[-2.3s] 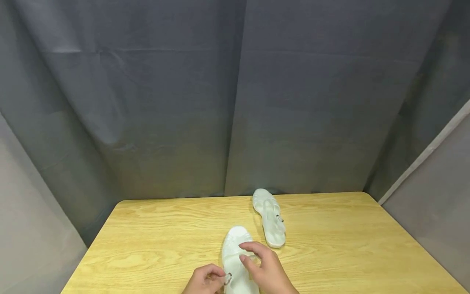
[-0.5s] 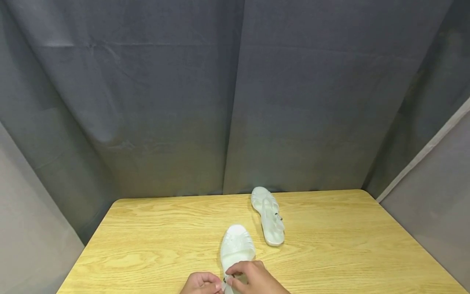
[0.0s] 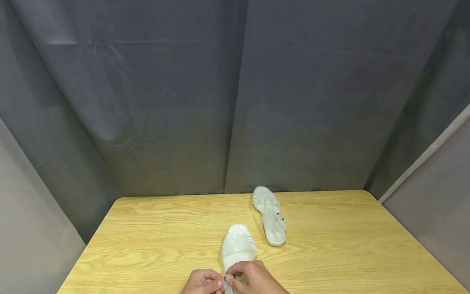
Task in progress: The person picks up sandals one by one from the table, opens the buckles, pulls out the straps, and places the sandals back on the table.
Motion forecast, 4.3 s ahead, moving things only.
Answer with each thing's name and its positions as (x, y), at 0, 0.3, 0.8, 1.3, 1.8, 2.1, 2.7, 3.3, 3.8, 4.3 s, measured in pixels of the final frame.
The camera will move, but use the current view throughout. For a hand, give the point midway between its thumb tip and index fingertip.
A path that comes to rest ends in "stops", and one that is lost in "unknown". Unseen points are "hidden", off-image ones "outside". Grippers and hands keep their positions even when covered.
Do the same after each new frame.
left hand: (232, 278) (234, 278) (235, 276) (237, 277) (236, 278) (236, 278) (236, 278) (237, 278) (241, 273) (239, 272)
right hand: (234, 276) (234, 277) (233, 278) (234, 275) (233, 273) (234, 272) (234, 269) (235, 268) (237, 266) (238, 270)

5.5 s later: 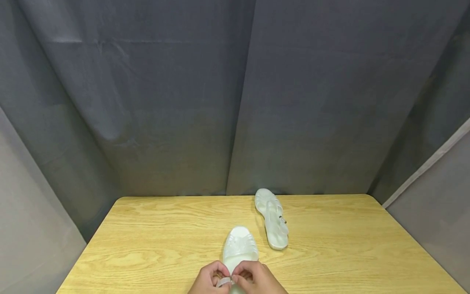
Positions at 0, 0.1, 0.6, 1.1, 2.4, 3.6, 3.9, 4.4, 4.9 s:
right hand: (238, 275) (238, 275) (239, 275) (241, 276) (242, 273) (245, 272) (245, 272) (247, 266) (250, 254)

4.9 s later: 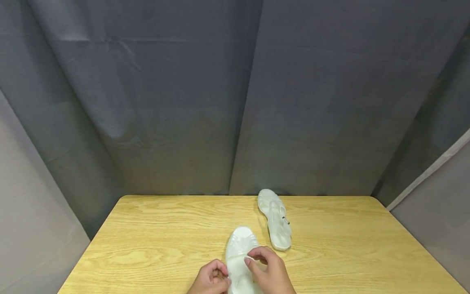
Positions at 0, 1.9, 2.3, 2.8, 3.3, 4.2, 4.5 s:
white buckle sandal: (242, 266) (240, 263) (231, 253) (222, 237) (218, 225) stops
left hand: (237, 274) (235, 276) (227, 259) (219, 239) (215, 228) (214, 224) (214, 217)
right hand: (252, 254) (262, 273) (253, 255) (241, 235) (237, 223) (235, 221) (243, 217)

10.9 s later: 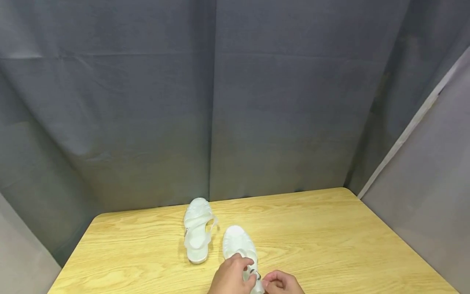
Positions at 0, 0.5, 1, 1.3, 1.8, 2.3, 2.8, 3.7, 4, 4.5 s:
right hand: (267, 279) (267, 281) (266, 279) (266, 278) (266, 277) (267, 280) (268, 282) (266, 278) (268, 270) (261, 268)

